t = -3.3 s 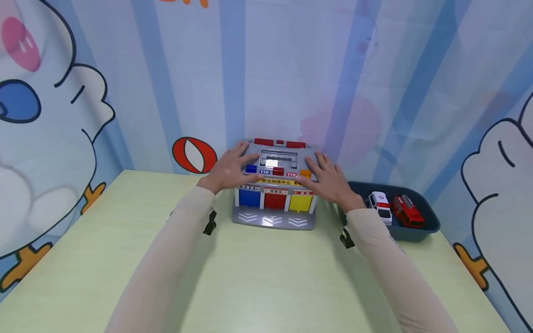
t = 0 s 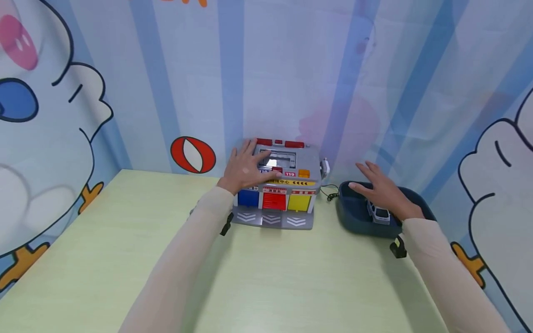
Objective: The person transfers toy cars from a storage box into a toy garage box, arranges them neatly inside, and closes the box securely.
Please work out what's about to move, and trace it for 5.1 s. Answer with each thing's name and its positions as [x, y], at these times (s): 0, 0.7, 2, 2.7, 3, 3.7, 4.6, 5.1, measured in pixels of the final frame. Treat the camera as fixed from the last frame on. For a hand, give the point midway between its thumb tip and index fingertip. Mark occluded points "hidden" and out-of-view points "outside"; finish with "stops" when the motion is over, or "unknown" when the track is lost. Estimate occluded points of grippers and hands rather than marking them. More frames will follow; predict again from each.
right hand: [346, 174] [369, 186] [382, 204] [387, 213] unknown

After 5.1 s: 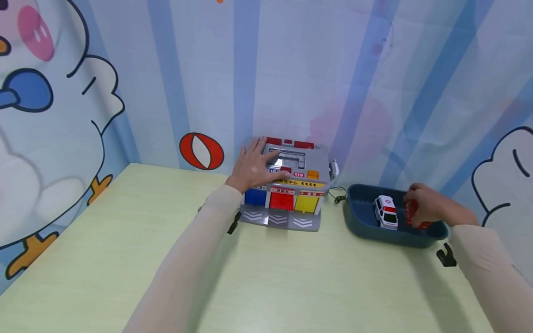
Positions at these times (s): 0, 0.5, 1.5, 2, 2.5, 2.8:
red toy fire truck: [413, 213] [402, 212] [365, 218] [349, 225] [336, 229] hidden
right hand: [397, 211] [385, 211] [353, 221] [338, 229] [328, 233] unknown

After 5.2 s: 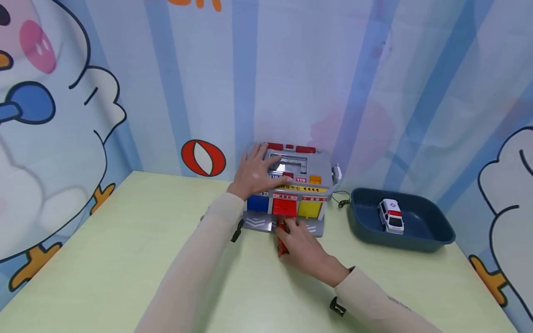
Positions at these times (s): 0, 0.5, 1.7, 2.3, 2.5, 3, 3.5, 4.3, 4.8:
red toy fire truck: [283, 237] [283, 236] [280, 227] [281, 227] [280, 226] [281, 224] [282, 223] [282, 220] [282, 218]
right hand: [276, 239] [274, 237] [276, 226] [278, 224] [280, 225] [277, 229] [280, 236] [279, 233] [274, 230]

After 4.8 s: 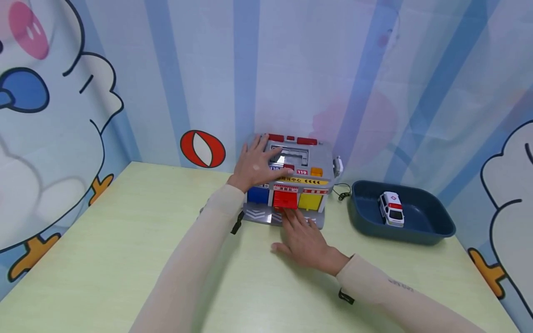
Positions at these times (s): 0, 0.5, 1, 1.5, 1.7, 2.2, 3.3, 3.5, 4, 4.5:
right hand: [275, 223] [275, 217] [277, 218] [291, 213] [289, 210] [273, 216] [271, 221] unknown

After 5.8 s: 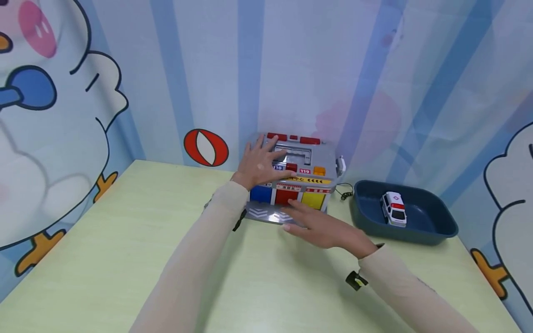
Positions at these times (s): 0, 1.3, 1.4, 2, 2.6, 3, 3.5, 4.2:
right hand: [281, 213] [315, 161] stops

